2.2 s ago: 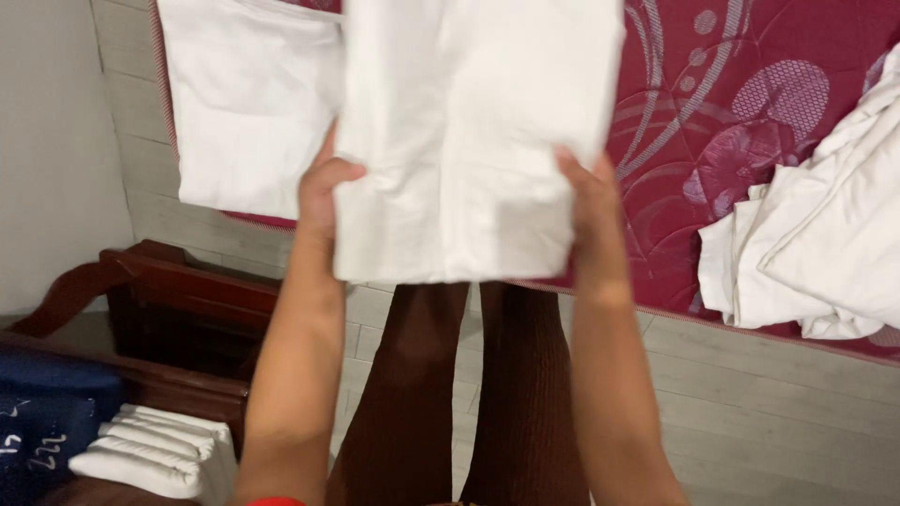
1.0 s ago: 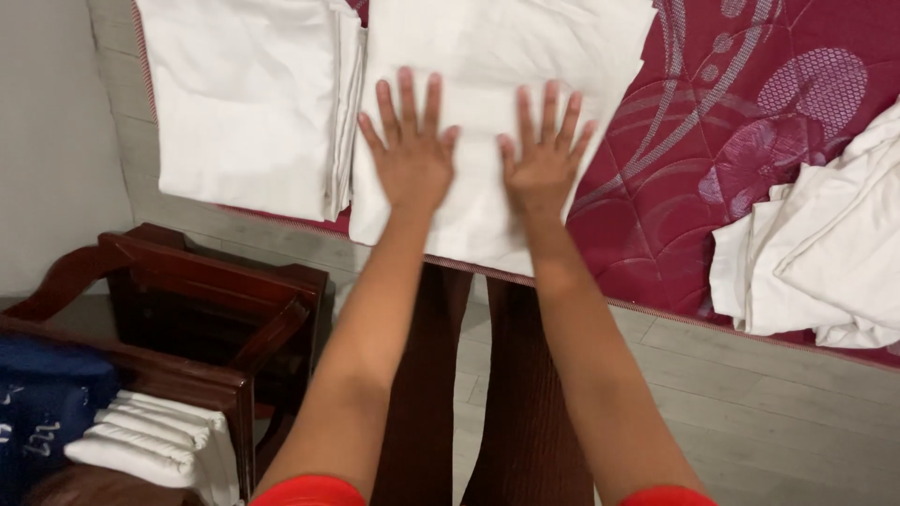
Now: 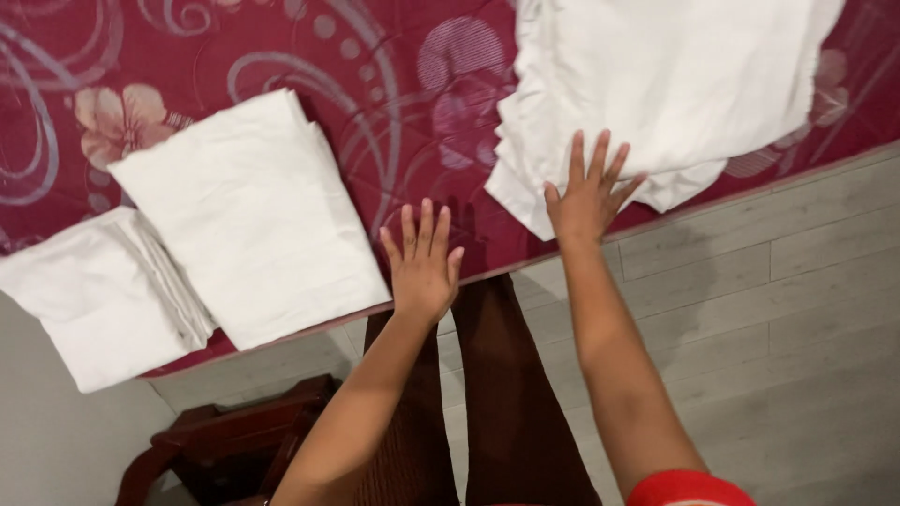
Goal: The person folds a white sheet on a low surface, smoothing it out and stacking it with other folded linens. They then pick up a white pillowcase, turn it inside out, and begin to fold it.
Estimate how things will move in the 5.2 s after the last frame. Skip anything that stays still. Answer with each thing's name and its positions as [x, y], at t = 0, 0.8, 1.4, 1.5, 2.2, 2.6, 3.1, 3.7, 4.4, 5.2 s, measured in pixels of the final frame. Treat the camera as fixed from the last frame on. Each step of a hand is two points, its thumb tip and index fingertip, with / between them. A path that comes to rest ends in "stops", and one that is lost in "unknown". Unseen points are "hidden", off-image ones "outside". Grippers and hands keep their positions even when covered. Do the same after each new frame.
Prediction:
folded white sheet: [682, 70] [683, 26] [657, 106] [665, 112] [245, 177] [278, 185] [239, 174] stops
large crumpled white linen: [527, 162] [527, 162] [527, 162] [527, 162] [527, 162] [527, 162] [527, 162] [527, 162] [616, 62] [566, 70]
left hand: [460, 249]/[445, 209] [602, 109]/[567, 116] [542, 163]/[547, 166] [527, 139]/[543, 143] [236, 320]/[234, 287] [278, 296]/[292, 287] [274, 268]/[233, 255] [299, 211]/[264, 188] [536, 153]/[519, 108] [426, 141]/[411, 115]
right hand: [548, 180]/[580, 133] [626, 163]/[625, 150] [725, 151]/[699, 126] [735, 163]/[711, 127] [330, 111]/[303, 104] [350, 160]/[359, 157] [296, 255]/[282, 209] [384, 230]/[393, 191] [631, 113]/[708, 104] [628, 103]/[667, 71]

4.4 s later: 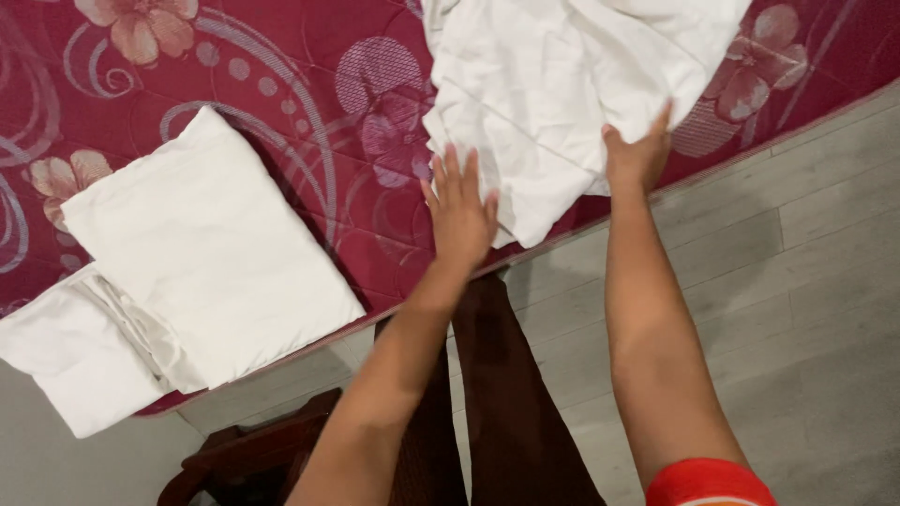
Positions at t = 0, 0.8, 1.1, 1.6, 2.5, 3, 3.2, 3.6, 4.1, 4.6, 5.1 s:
large crumpled white linen: [562, 91] [480, 132] [470, 124] [472, 111] [444, 145] [450, 134] [365, 32] outside outside outside outside
left hand: [495, 193]/[469, 152] [384, 194]/[365, 172] [413, 192]/[369, 161] [422, 233]/[414, 188] [343, 212]/[345, 193] [45, 147]/[13, 91] outside [38, 218]/[40, 196] [259, 171]/[229, 116] unknown
right hand: [600, 133]/[686, 112] [591, 125]/[630, 86] [566, 80]/[605, 42] [522, 270]/[500, 242] [423, 409]/[377, 362] outside unknown

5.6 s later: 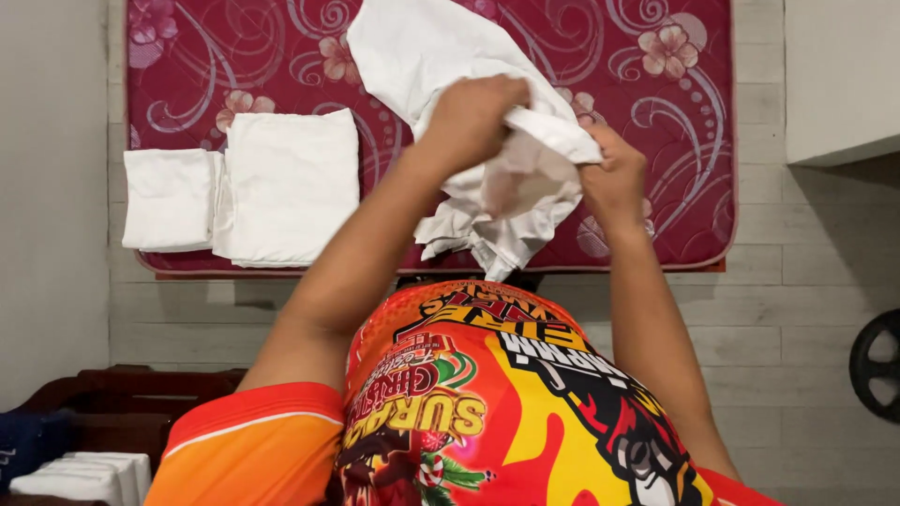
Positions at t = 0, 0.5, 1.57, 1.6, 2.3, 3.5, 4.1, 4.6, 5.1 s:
large crumpled white linen: [485, 162] [499, 145] [480, 120] [480, 121] [514, 144] [511, 161] [482, 154] [486, 158] [474, 150]
left hand: [505, 126]/[526, 112] [509, 136]/[512, 111] [581, 158]/[575, 146] [582, 161]/[576, 145] [449, 83]/[450, 72] [348, 106]/[340, 69] [582, 226]/[583, 202] [562, 274]/[580, 262] [581, 196]/[588, 170]
right hand: [572, 142]/[570, 129] [580, 165]/[577, 150] [563, 165]/[565, 152] [566, 162]/[568, 151] [691, 148]/[687, 149] [792, 228]/[784, 216] [601, 213]/[588, 193] [674, 172]/[667, 168] [591, 205]/[596, 194]

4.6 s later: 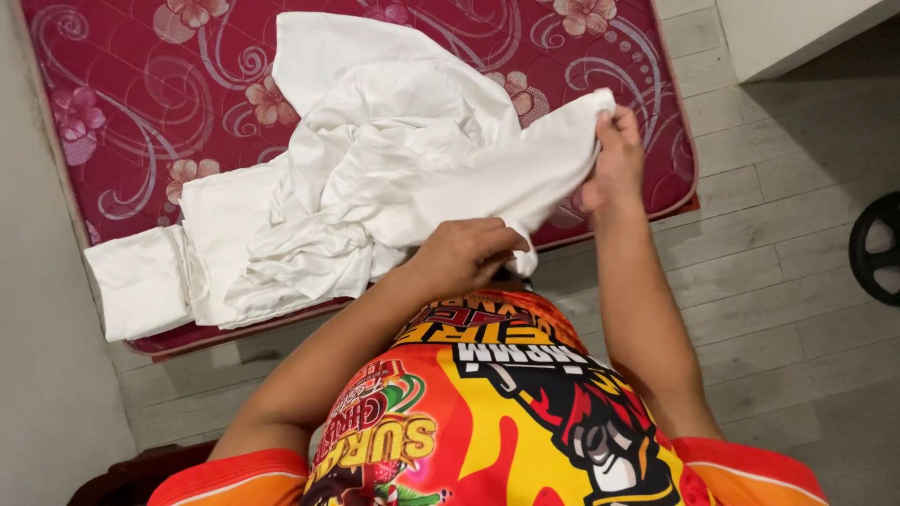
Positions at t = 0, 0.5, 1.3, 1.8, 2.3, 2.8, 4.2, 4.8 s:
large crumpled white linen: [408, 169] [388, 167] [385, 171] [384, 174] [396, 181] [392, 177] [407, 179] [390, 186]
left hand: [510, 255]/[522, 239] [503, 176]/[501, 148] [471, 236]/[458, 205] [462, 247]/[451, 226] [424, 261]/[413, 244] [413, 230]/[402, 223] [407, 239]/[399, 234] [469, 212]/[459, 204]
right hand: [598, 118]/[590, 116] [517, 181]/[520, 168] [598, 152]/[602, 145] [615, 148]/[621, 142] [670, 146]/[674, 140] [691, 154]/[691, 150] [564, 153]/[553, 145] [475, 225]/[469, 194]

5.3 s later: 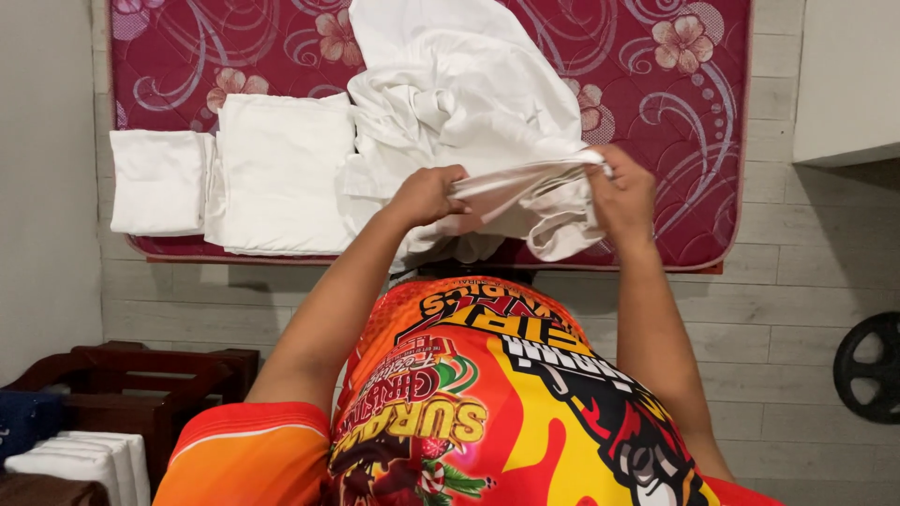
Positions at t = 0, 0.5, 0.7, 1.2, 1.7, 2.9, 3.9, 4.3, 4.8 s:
large crumpled white linen: [464, 141] [478, 137] [480, 132] [480, 131] [468, 117] [547, 128] [535, 140] [513, 143] [536, 147]
left hand: [466, 213]/[465, 187] [452, 187]/[447, 170] [444, 185]/[431, 172] [442, 157]/[431, 151] [511, 201]/[511, 174] [394, 149]/[390, 139] [401, 205]/[398, 184] [573, 206]/[603, 201] [595, 249]/[617, 247]
right hand: [588, 162]/[581, 160] [631, 159]/[627, 157] [636, 161]/[634, 164] [645, 164]/[646, 179] [566, 177]/[563, 178] [868, 158]/[862, 150] [732, 224]/[729, 221] [628, 277]/[609, 240] [636, 305]/[614, 261]

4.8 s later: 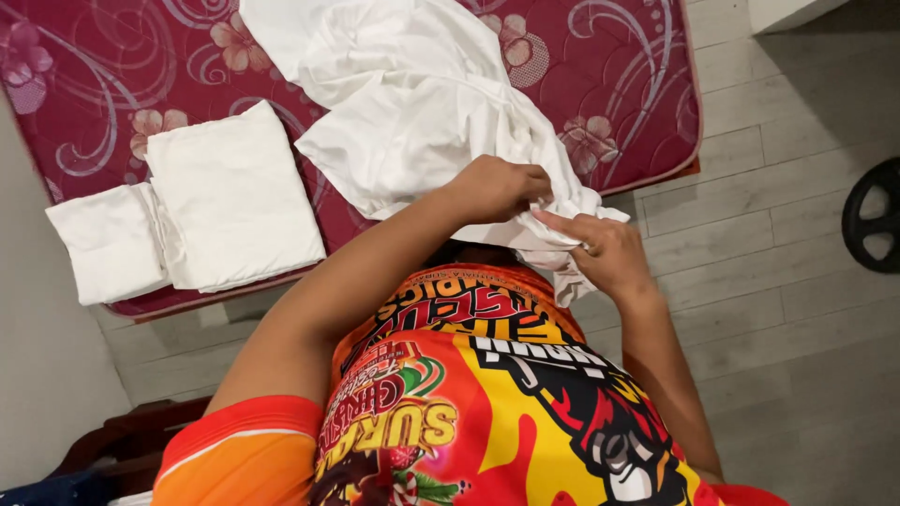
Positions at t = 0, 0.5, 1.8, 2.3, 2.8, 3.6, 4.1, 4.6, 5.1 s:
large crumpled white linen: [429, 126] [451, 153] [400, 112] [407, 122] [422, 134] [445, 126] [439, 122] [391, 142] [418, 127]
left hand: [527, 204]/[547, 194] [463, 85]/[472, 74] [424, 145]/[424, 138] [463, 118]/[457, 90] [477, 185]/[488, 171] [429, 167]/[428, 159] [346, 122]/[342, 84] [456, 111]/[454, 100] [386, 185]/[394, 173]
right hand: [579, 244]/[539, 209] [580, 245]/[553, 202] [574, 37]/[581, 52] [572, 47]/[579, 52] [579, 53]/[582, 69] [630, 57]/[629, 62] [594, 82]/[621, 89] [460, 126]/[472, 91] [518, 34]/[521, 47]

